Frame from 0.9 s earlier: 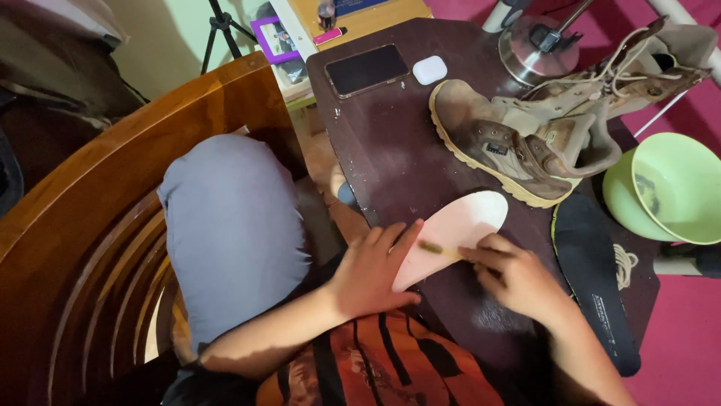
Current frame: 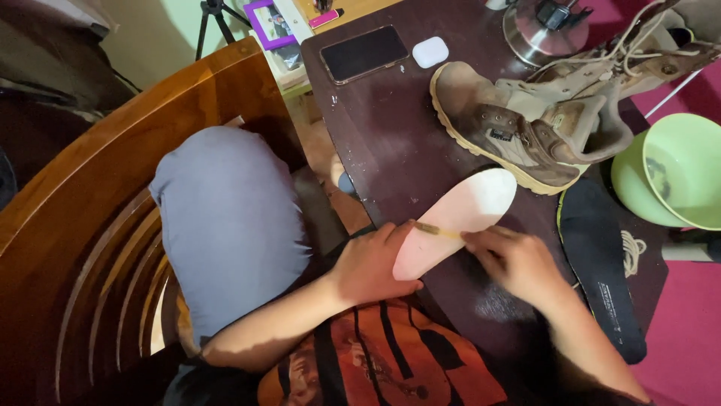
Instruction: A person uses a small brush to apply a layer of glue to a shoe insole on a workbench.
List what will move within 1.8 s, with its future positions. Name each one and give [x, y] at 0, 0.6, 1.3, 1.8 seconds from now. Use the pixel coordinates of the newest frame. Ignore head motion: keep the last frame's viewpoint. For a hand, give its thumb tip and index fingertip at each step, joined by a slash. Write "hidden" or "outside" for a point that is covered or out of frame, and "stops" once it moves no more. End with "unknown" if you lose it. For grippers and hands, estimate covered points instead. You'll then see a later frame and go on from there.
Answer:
small yellow glue brush: [445, 232] [442, 247] [490, 238] [457, 239]
right hand: [471, 249]/[468, 250] [473, 265]/[465, 262] [523, 251]/[507, 242] [497, 251]/[489, 256]

